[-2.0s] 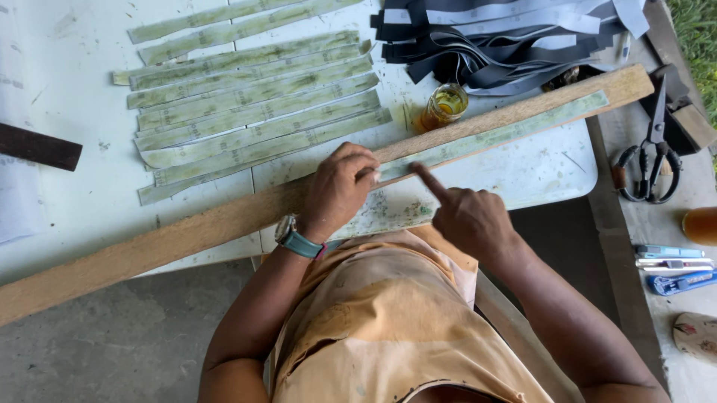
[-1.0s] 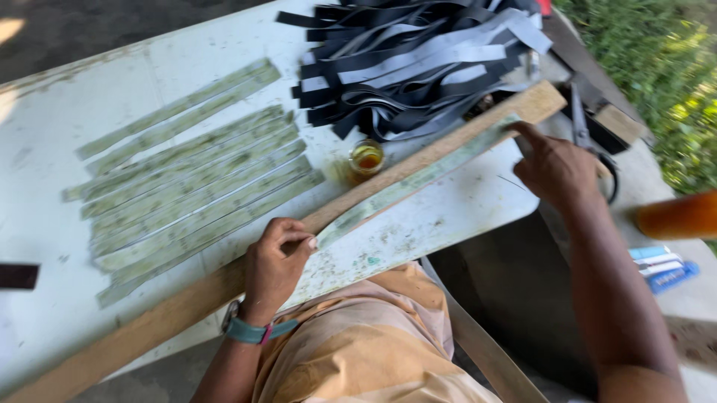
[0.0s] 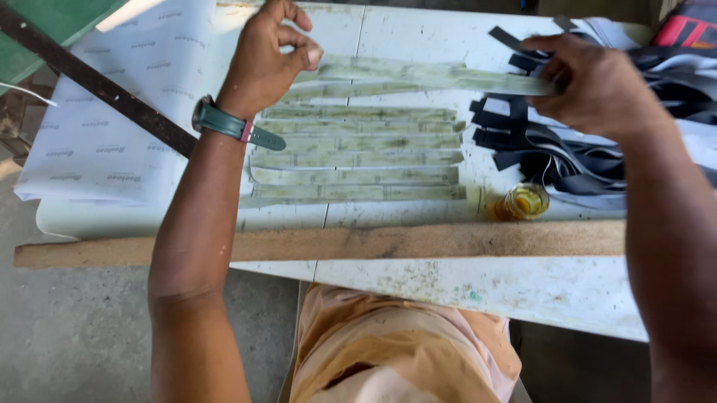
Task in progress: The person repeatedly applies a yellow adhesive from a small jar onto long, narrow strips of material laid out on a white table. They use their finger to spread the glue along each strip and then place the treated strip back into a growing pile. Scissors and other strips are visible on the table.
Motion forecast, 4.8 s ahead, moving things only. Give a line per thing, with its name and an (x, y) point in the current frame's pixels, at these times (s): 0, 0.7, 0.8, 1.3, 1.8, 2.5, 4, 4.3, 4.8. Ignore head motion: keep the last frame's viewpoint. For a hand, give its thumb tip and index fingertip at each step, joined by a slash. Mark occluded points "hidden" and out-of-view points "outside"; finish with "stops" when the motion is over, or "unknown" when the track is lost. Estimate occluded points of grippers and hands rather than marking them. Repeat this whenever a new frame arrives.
glue-coated greenish strip: (431, 76) (370, 98) (366, 98) (364, 99) (366, 99) (376, 99) stops
grey and black strip: hidden hidden hidden hidden hidden (603, 136) (571, 293) (543, 269) (505, 263)
left hand: (317, 52)/(308, 29) (269, 76)/(270, 68) (264, 79)/(266, 71) (265, 88)/(267, 72) (272, 83)/(276, 62) (324, 99)/(323, 90) (466, 278)/(466, 268) (425, 263)/(429, 254) (408, 254)/(410, 243)
right hand: (533, 106)/(530, 51) (476, 112)/(458, 71) (481, 111)/(467, 66) (538, 94)/(543, 53) (593, 132)/(606, 94) (597, 139)/(625, 95) outside (703, 259)/outside (692, 215)/(690, 204)

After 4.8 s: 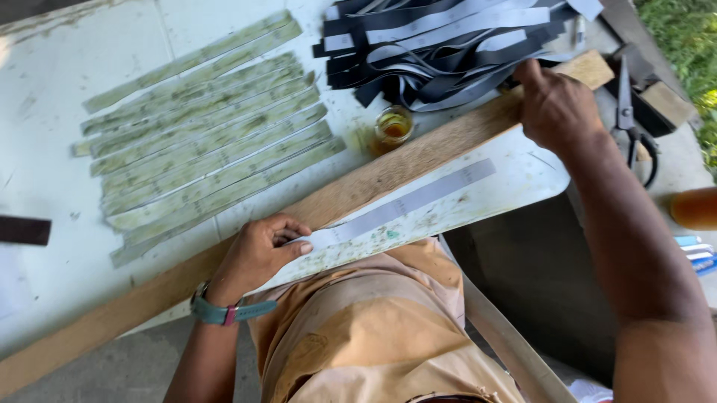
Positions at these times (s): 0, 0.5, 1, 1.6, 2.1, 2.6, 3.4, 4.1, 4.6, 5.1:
grey and black strip: (401, 207) (393, 214) (423, 199) (473, 216) (428, 198) (444, 150) (418, 157) (427, 149) (450, 144) (453, 144)
left hand: (308, 248)/(306, 235) (302, 249)/(300, 238) (352, 258)/(352, 246) (418, 302)/(428, 286) (279, 237)/(272, 226) (338, 200)/(327, 199) (337, 193)/(328, 187) (338, 192)/(329, 179) (336, 201)/(329, 193) (334, 202)/(324, 192)
right hand: (530, 84)/(526, 74) (619, 95)/(608, 78) (577, 229)/(584, 196) (452, 306)/(416, 221) (583, 164)/(560, 118) (563, 87)/(588, 54) (436, 137)/(388, 128) (511, 142)/(484, 90) (566, 151)/(571, 79) (512, 190)/(516, 109)

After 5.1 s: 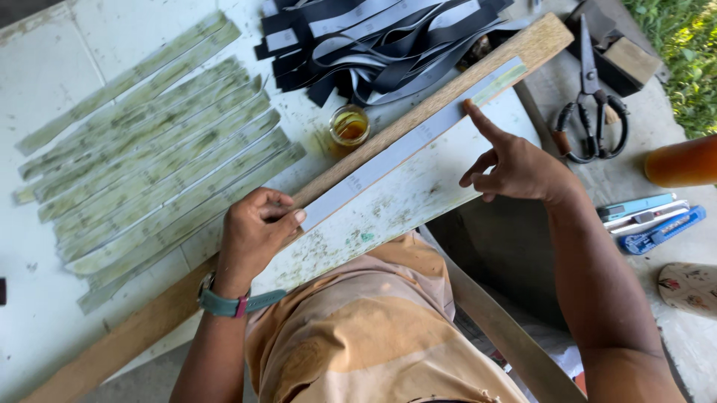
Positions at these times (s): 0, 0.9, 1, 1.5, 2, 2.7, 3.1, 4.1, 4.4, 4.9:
grey and black strip: (412, 142) (394, 147) (394, 148) (397, 148) (367, 161) (394, 154) (404, 153) (389, 151) stops
left hand: (301, 214)/(290, 204) (290, 204)/(277, 188) (290, 204)/(277, 188) (293, 210)/(281, 197) (285, 208)/(276, 195) (291, 219)/(278, 202) (290, 224)/(278, 208) (273, 205)/(258, 189) (279, 215)/(268, 200) (281, 216)/(275, 205)
right hand: (475, 181)/(470, 100) (345, 275)/(313, 211) (339, 281)/(301, 215) (457, 178)/(434, 122) (386, 136)/(345, 125) (520, 146)/(506, 56) (515, 136)/(505, 64) (347, 261)/(304, 197) (346, 247)/(307, 187) (414, 196)/(381, 150)

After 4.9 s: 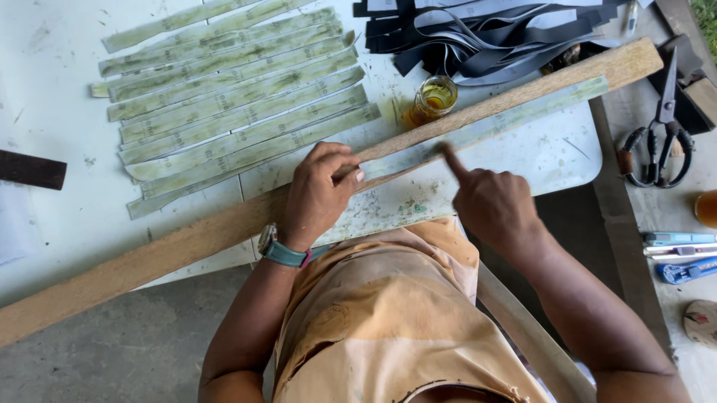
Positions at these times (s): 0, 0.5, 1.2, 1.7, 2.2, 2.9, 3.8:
right hand: (485, 184)/(463, 133) (475, 124)/(435, 101) (471, 128)/(428, 103) (591, 157)/(593, 82) (547, 167)/(547, 116) (492, 187)/(477, 133) (450, 121)/(448, 100)

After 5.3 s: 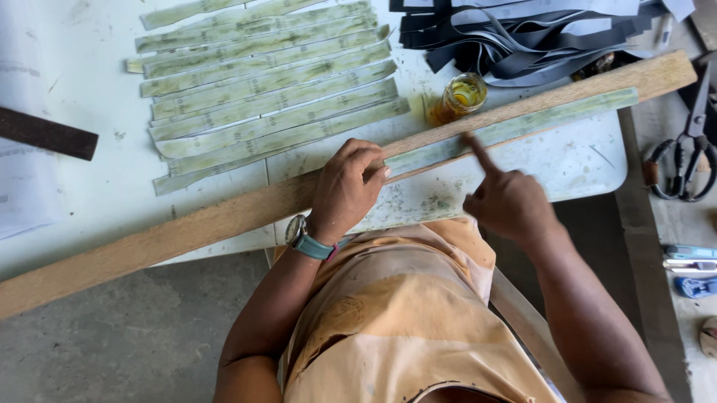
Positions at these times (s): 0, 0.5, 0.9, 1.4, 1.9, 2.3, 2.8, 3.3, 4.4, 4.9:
grey and black strip: (507, 129) (505, 135) (506, 136) (496, 140) (517, 143) outside outside (247, 25) (266, 25) (266, 25)
grey and black strip: hidden hidden hidden hidden hidden hidden hidden hidden (617, 129) (600, 122)
left hand: (386, 168)/(381, 159) (392, 174)/(389, 162) (400, 178)/(389, 161) (388, 176)/(372, 152) (509, 173)/(507, 125) outside outside (85, 32)/outside (591, 58)/outside (504, 130)/(490, 100)
right hand: (465, 196)/(465, 134) (525, 185)/(518, 139) (564, 176)/(564, 132) (592, 163)/(603, 111) (516, 165)/(518, 69) outside outside outside (605, 67)/outside (683, 116)/(716, 37)

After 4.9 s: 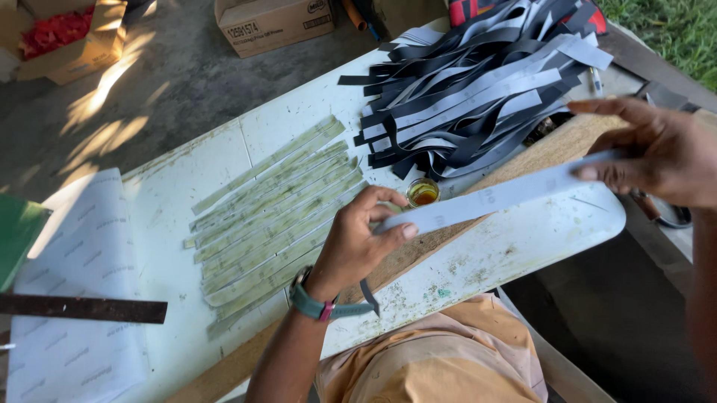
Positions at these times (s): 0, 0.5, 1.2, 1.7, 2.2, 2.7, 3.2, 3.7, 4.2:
grey and black strip: (499, 197) (475, 209) (465, 213) (457, 208) (466, 208) (469, 207) (468, 209) (460, 206) (452, 210)
left hand: (411, 229)/(400, 208) (375, 266)/(372, 257) (374, 263)/(369, 258) (373, 260)/(365, 251) (369, 263)/(362, 253) (366, 266)/(361, 259) (369, 267)/(357, 256) (370, 257)/(359, 248) (367, 255)/(356, 248)
right hand: (579, 169)/(573, 108) (580, 144)/(592, 113) (484, 195)/(434, 182) (460, 188)/(424, 194) (601, 196)/(591, 106) (585, 196)/(581, 132) (512, 265)/(489, 192) (431, 309)/(404, 249) (429, 295)/(396, 252)

